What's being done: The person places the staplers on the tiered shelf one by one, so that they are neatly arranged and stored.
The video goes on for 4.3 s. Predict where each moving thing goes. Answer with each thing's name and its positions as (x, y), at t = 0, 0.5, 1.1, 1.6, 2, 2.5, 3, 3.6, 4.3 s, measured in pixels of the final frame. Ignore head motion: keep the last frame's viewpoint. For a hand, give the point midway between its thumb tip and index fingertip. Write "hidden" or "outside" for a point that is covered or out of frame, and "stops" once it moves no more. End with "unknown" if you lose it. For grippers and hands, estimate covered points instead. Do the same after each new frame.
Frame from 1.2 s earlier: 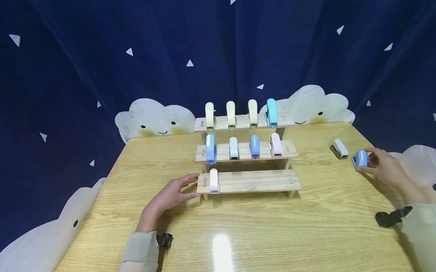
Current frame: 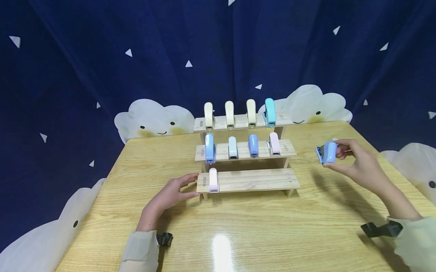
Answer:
blue mini stapler: (328, 153) (296, 162) (254, 175) (245, 177) stops
right hand: (332, 155) (301, 164) (255, 177) (246, 179) (244, 179) (243, 178) (278, 155) (325, 139) (339, 147)

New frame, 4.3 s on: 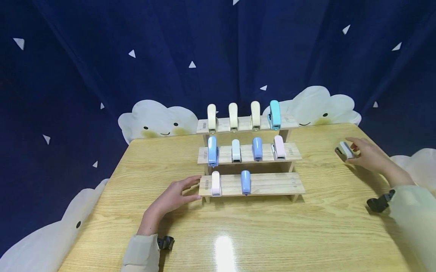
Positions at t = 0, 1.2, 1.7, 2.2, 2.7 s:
white and gray mini stapler: (345, 152) (345, 155) (332, 151) (315, 154) (286, 179)
right hand: (347, 150) (345, 154) (335, 151) (321, 156) (289, 178)

